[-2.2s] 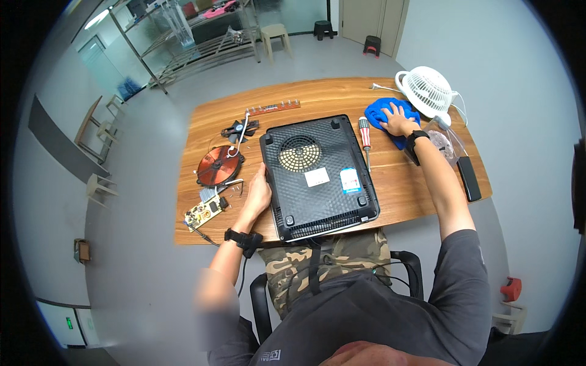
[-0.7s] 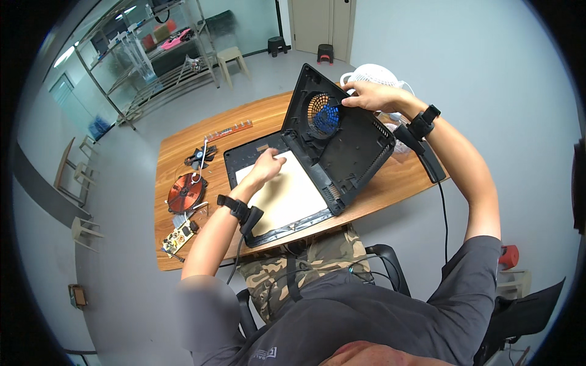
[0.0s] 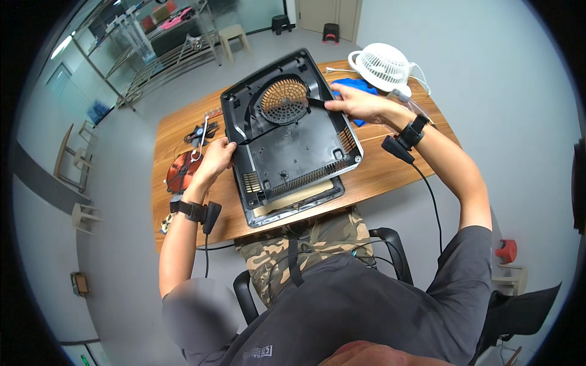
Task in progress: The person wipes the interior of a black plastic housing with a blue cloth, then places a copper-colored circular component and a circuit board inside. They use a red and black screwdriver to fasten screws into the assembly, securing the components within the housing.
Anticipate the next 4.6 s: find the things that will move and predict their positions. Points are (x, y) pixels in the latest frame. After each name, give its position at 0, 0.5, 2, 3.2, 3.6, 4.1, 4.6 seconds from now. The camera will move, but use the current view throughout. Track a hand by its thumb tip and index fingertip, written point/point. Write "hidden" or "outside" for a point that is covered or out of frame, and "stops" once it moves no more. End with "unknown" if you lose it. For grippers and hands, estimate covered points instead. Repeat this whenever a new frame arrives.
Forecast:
black plastic housing: (290, 128) (283, 157) (281, 162) stops
round copper coil: (183, 171) (183, 171) (183, 171) (195, 168) (187, 170) (171, 171) (188, 163)
white ribbon cable: (202, 138) (202, 138) (202, 138) (214, 120) (219, 138) (224, 145) hidden
left hand: (236, 143)/(237, 151) (237, 164)/(234, 169) (204, 173)/(199, 173) (179, 180)/(182, 184) (170, 182)/(172, 183) (156, 190)/(161, 186) (171, 183)/(176, 180)
right hand: (324, 105)/(319, 97) (323, 145)/(326, 140) (309, 117)/(321, 115) (203, 151)/(206, 146) (214, 139)/(216, 136) (208, 141)/(211, 137) (196, 141)/(200, 143)

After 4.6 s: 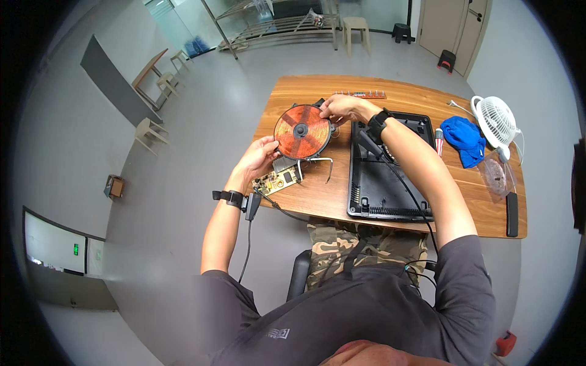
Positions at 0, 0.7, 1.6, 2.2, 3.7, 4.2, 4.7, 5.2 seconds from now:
round copper coil: (301, 131) (313, 128) (317, 124) (400, 115) (412, 133) (409, 139) (399, 140) (391, 146)
yellow circuit board: (277, 179) (285, 180) (285, 174) (370, 176) (387, 193) (392, 188) (392, 188) (387, 186)
left hand: (277, 142)/(282, 140) (277, 200)/(271, 173) (277, 188)/(270, 165) (350, 188)/(348, 160) (369, 204)/(365, 186) (375, 198)/(378, 173) (375, 203)/(379, 174) (362, 184)/(367, 169)
right hand: (318, 115)/(322, 118) (334, 112)/(339, 115) (340, 109)/(347, 112) (427, 106)/(421, 106) (437, 124)/(433, 125) (432, 129)/(427, 129) (420, 130)/(415, 131) (411, 134)/(406, 135)

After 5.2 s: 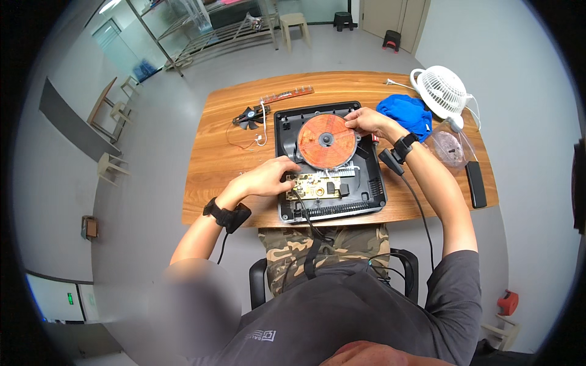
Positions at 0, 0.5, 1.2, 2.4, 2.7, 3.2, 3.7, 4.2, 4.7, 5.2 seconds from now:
yellow circuit board: (314, 187) (317, 186) (318, 187) (331, 184) (329, 185) (332, 186) (325, 185) stops
red and black screwdriver: (375, 138) (375, 138) (375, 138) (375, 138) (375, 138) (375, 138) (375, 138) (374, 123) (388, 111) (343, 78)
left hand: (294, 187)/(299, 170) (291, 192)/(297, 181) (293, 193)/(298, 184) (308, 189)/(311, 178) (305, 189)/(309, 179) (308, 189)/(312, 180) (302, 190)/(305, 179) (239, 176)/(239, 170) (241, 169)/(240, 166) (250, 172)/(245, 170)
right hand: (345, 123)/(341, 125) (344, 123)/(344, 118) (354, 192)/(356, 178) (366, 191)/(366, 179) (364, 193)/(363, 180) (367, 193)/(365, 179) (377, 127)/(385, 125) (371, 125)/(383, 124) (387, 108)/(395, 99) (347, 73)/(355, 68)

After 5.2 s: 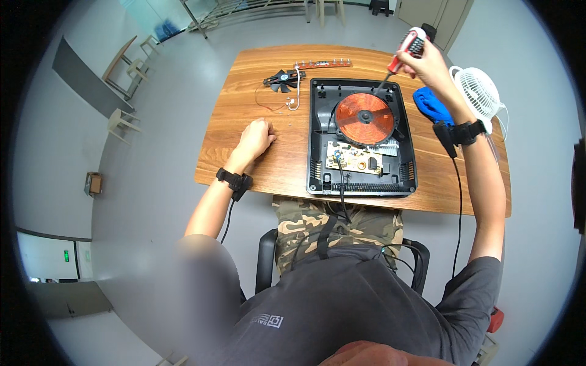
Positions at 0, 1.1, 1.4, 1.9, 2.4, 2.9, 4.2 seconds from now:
red and black screwdriver: (403, 54) (369, 71) (368, 72) (367, 74) (360, 82) (353, 83) (364, 91)
small metal screw: hidden hidden hidden (271, 141) (292, 136) (320, 130) (331, 134)
left hand: (275, 136)/(270, 134) (270, 133)/(269, 130) (269, 138)/(268, 133) (268, 143)/(266, 140) (276, 141)/(271, 138) (322, 136)/(319, 131) (328, 135)/(328, 132)
right hand: (398, 53)/(405, 50) (362, 73)/(368, 67) (361, 75)/(368, 68) (358, 77)/(366, 71) (353, 85)/(358, 75) (345, 90)/(350, 75) (350, 102)/(356, 72)

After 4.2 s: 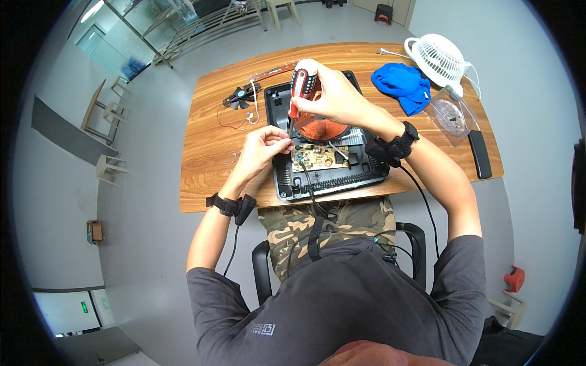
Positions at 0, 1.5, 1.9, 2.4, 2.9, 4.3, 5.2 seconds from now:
red and black screwdriver: (301, 91) (317, 97) (295, 124) (289, 135) (288, 138) (285, 140) (282, 141)
small metal screw: (291, 139) (297, 151) hidden hidden hidden hidden hidden
left hand: (287, 141)/(287, 138) (293, 174)/(301, 145) (295, 176)/(299, 151) (297, 174)/(297, 157) (298, 174)/(297, 157) (298, 176)/(299, 152) (297, 175)/(300, 151)
right hand: (292, 105)/(293, 74) (310, 108)/(313, 85) (291, 139)/(290, 119) (289, 152)/(285, 131) (288, 153)/(285, 134) (284, 151)/(281, 135) (286, 156)/(266, 125)

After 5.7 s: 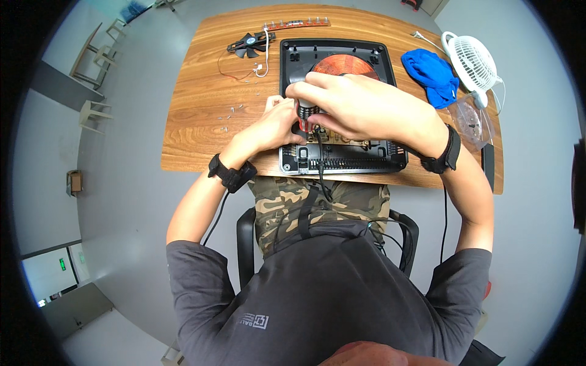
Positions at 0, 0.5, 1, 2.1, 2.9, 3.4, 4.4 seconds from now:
red and black screwdriver: (305, 112) (302, 121) (301, 128) hidden (307, 130) (307, 130) (302, 127)
right hand: (311, 122)/(293, 96) (297, 122)/(286, 97) (297, 123)/(285, 102) (296, 118)/(296, 100) (308, 125)/(301, 109) (307, 128)/(304, 108) (302, 139)/(316, 114)

